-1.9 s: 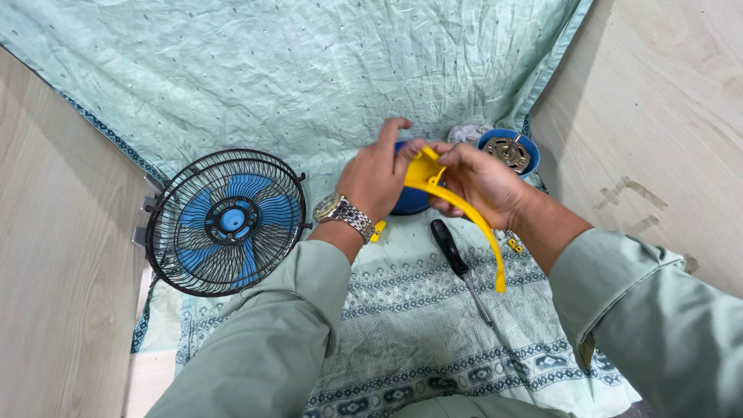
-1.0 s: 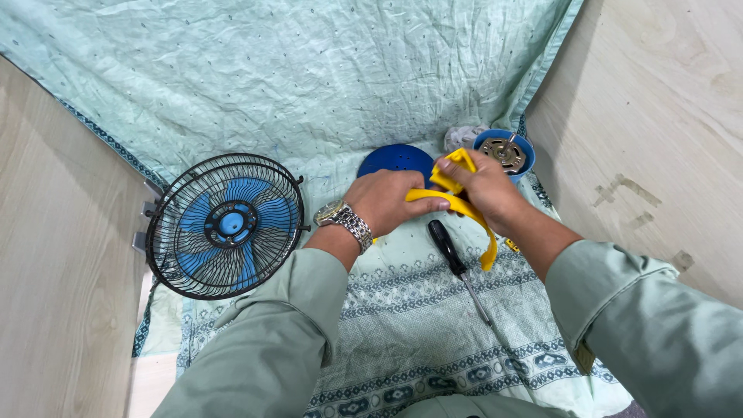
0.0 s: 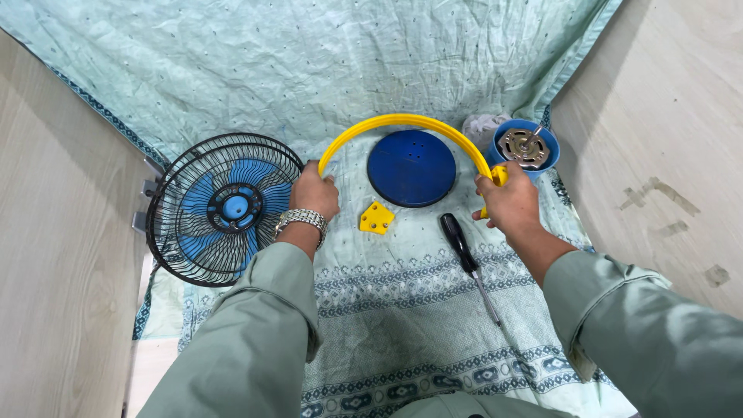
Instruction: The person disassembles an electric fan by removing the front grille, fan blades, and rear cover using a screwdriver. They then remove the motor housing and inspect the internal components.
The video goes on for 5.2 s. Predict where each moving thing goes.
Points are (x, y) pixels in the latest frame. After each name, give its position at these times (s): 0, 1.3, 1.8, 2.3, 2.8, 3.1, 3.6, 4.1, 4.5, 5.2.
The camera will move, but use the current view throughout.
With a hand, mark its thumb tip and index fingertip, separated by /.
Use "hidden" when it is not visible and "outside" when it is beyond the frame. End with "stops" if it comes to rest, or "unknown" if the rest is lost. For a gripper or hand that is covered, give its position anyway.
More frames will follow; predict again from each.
yellow curved plastic arm: (395, 118) (192, 153) stops
yellow hollow plastic bracket: (497, 175) (353, 219) (239, 218) (217, 231) (193, 245) stops
yellow bracket cover plate: (376, 218) hidden (357, 229) (367, 226) (380, 235) (407, 236) (380, 242) (234, 204) (207, 218) (213, 225)
left hand: (332, 175)/(323, 166) (209, 224)/(171, 209) (228, 212)/(225, 224) (242, 212)/(237, 205) (386, 251)/(380, 220) (421, 255)/(407, 228) (387, 222)/(377, 235) (233, 198)/(220, 201) (206, 212)/(185, 206) (207, 224)/(186, 222)
right hand: (476, 179)/(490, 175) (361, 218)/(350, 205) (353, 233)/(347, 222) (377, 237)/(385, 214) (384, 225)/(386, 229) (412, 226)/(411, 233) (505, 225)/(514, 230) (462, 232)/(465, 230) (441, 250)/(452, 230) (437, 247)/(450, 234)

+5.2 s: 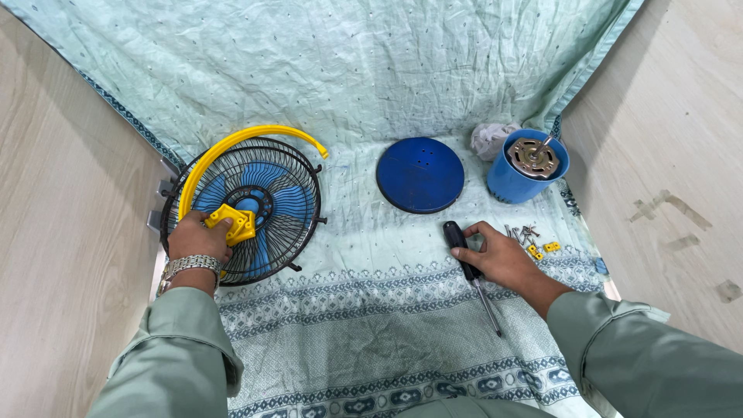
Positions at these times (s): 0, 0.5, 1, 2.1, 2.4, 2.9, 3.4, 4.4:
round blue metal fan base: (419, 174) (424, 176) (423, 170) (406, 205) (413, 212) (407, 230) (400, 224) (414, 225)
black rubber edge ring: hidden hidden hidden (415, 201) (419, 219) (420, 199) (410, 197) (424, 202)
left hand: (228, 221)/(208, 218) (267, 201)/(265, 189) (402, 174)/(382, 160) (413, 216)/(376, 167) (437, 260)/(411, 196) (405, 252)/(399, 211) (398, 254)/(390, 207) (442, 270)/(412, 192)
right hand: (452, 250)/(466, 237) (460, 186)/(476, 175) (461, 162)/(460, 170) (403, 267)/(413, 251) (429, 161)/(430, 180) (412, 207)/(410, 224) (400, 222)/(394, 234) (425, 210)/(412, 224)

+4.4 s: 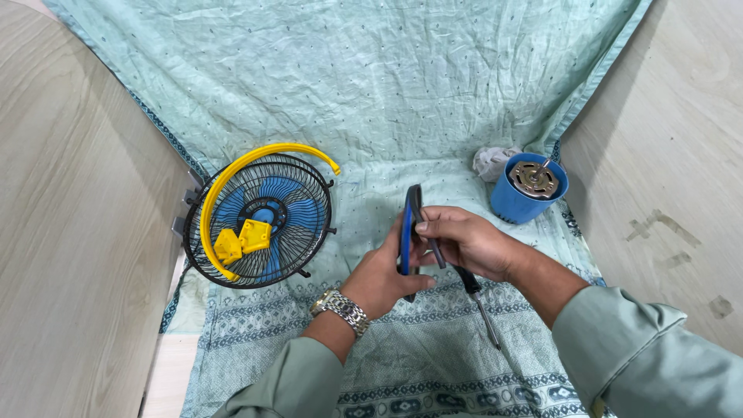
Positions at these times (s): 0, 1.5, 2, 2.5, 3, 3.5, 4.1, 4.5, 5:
round blue metal fan base: (409, 236) (407, 197) (412, 207) (405, 214) (405, 206) (407, 213) (392, 220) (403, 210) (407, 219)
black rubber edge ring: (419, 215) (418, 232) (429, 245) (425, 257) (419, 255) (422, 250) (405, 256) (417, 254) (415, 243)
left hand: (434, 280)/(409, 206) (409, 227)/(394, 186) (422, 232)/(402, 186) (408, 233)/(399, 191) (404, 230)/(399, 190) (411, 234)/(397, 185) (387, 241)/(386, 203) (405, 235)/(402, 197) (402, 243)/(403, 207)
right hand: (419, 222)/(407, 235) (404, 208)/(400, 221) (412, 193)/(411, 217) (402, 213)/(411, 235) (407, 197)/(406, 216) (407, 184)/(403, 210) (399, 199)/(399, 221) (401, 201)/(404, 217) (414, 193)/(411, 213)

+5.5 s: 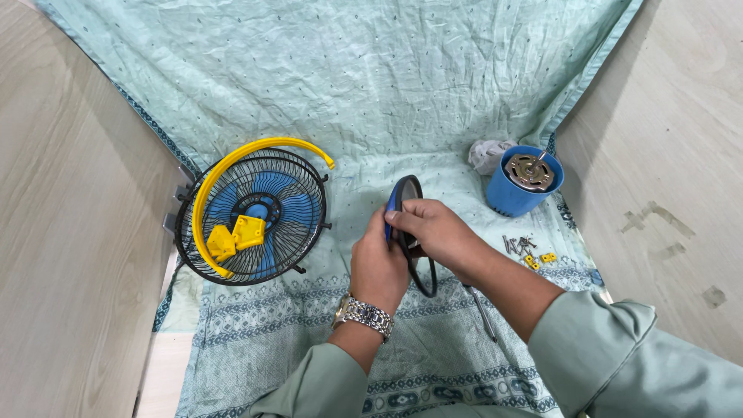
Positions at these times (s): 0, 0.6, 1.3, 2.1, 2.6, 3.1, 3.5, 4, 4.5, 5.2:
round blue metal fan base: (397, 209) (395, 205) (396, 206) (403, 208) (400, 212) (343, 213) (258, 210) (237, 164) (253, 211) (260, 215)
black rubber edge ring: (412, 255) (416, 240) (420, 245) (416, 256) (405, 249) (404, 196) (371, 253) (364, 258) (380, 241) (470, 243)
left hand: (392, 230)/(393, 200) (400, 230)/(396, 201) (391, 223)/(393, 192) (399, 243)/(395, 194) (390, 223)/(391, 206) (302, 210)/(298, 197) (225, 213)/(218, 210) (223, 189)/(235, 158) (295, 223)/(286, 198) (436, 266)/(438, 270)
right hand: (389, 212)/(390, 232) (399, 202)/(402, 228) (395, 208)/(394, 225) (398, 215)/(400, 236) (396, 200)/(392, 221) (410, 214)/(413, 233) (375, 262)/(383, 265) (371, 270)/(377, 271) (370, 264)/(375, 257) (489, 173)/(478, 162)

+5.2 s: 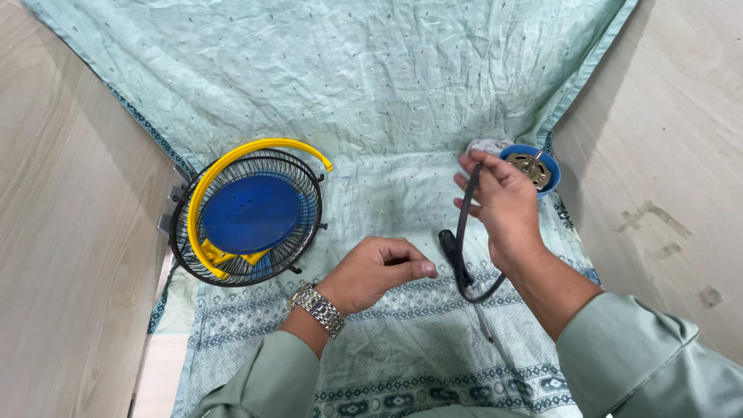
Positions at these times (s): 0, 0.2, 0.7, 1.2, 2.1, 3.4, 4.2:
black rubber edge ring: (461, 238) (467, 280) (385, 230) (388, 223) (246, 202) (249, 207) (249, 207)
light blue motor housing: (536, 172) (536, 172) (536, 172) (536, 172) (536, 172) (472, 219) (406, 242)
metal fan motor: (529, 171) (529, 171) (529, 171) (529, 171) (529, 171) hidden (356, 244)
left hand: (427, 262)/(429, 265) (407, 202)/(416, 204) (321, 207)/(375, 225) (383, 233)/(408, 238) (223, 189)/(234, 223) (391, 205)/(387, 203) (365, 230)/(387, 241)
right hand: (480, 167)/(469, 155) (434, 204)/(424, 214) (436, 217)/(439, 239) (409, 233)/(410, 244) (468, 227)/(463, 219) (487, 171)/(463, 185) (418, 221)/(423, 229)

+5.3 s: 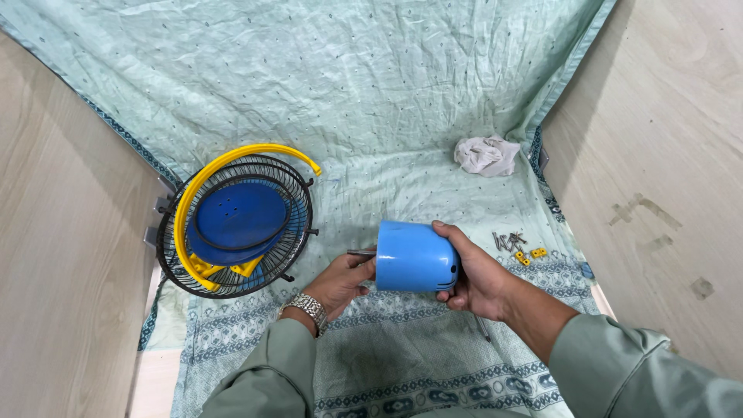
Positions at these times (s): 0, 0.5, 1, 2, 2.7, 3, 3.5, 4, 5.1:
light blue motor housing: (417, 257) (416, 250) (398, 265) (401, 267) (416, 252) (407, 175) (366, 174) stops
metal fan motor: (367, 253) (366, 245) (347, 264) (349, 260) (362, 261) (370, 255) (384, 252) (380, 251) (390, 257)
left hand: (380, 256)/(390, 262) (378, 249)/(381, 236) (362, 261)/(371, 254) (363, 260)/(367, 248) (353, 254)/(347, 243) (380, 260)/(355, 225) (385, 252)/(373, 223) (385, 250)/(365, 222) (377, 234)/(379, 261)
right hand: (438, 222)/(425, 262) (437, 220)/(423, 251) (414, 236)/(417, 244) (416, 227)/(413, 241) (424, 243)/(444, 209) (407, 188)/(412, 134) (363, 191)/(351, 146) (381, 184)/(360, 136) (453, 277)/(459, 248)

